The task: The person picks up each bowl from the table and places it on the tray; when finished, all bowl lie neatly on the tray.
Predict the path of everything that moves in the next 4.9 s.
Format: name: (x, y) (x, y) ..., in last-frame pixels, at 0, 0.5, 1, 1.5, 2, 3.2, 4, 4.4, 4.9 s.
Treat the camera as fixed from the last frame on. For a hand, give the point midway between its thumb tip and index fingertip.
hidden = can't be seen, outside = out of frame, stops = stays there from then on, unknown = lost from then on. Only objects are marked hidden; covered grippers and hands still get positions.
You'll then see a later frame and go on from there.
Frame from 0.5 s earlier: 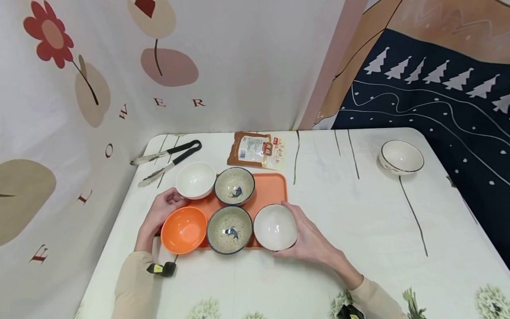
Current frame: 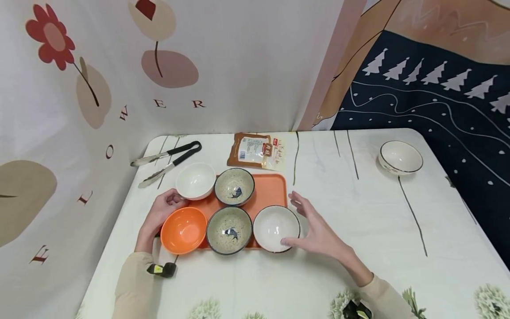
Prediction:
white bowl with dark rim: (400, 159) (400, 159) (400, 159) (400, 159) (400, 159) (400, 154) (372, 144) (348, 148) (317, 163)
right hand: (280, 216) (324, 178) (366, 148) (400, 137) (407, 150) (398, 153) (368, 143) (345, 147) (315, 162)

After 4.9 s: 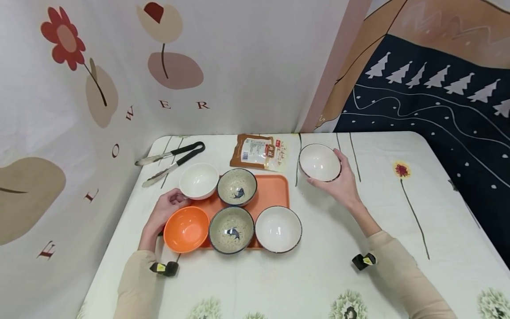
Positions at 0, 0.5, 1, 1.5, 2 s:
white bowl with dark rim: (320, 164) (297, 175) (283, 182) (278, 183) (278, 184)
right hand: (317, 163) (293, 175) (280, 181) (274, 182) (276, 182)

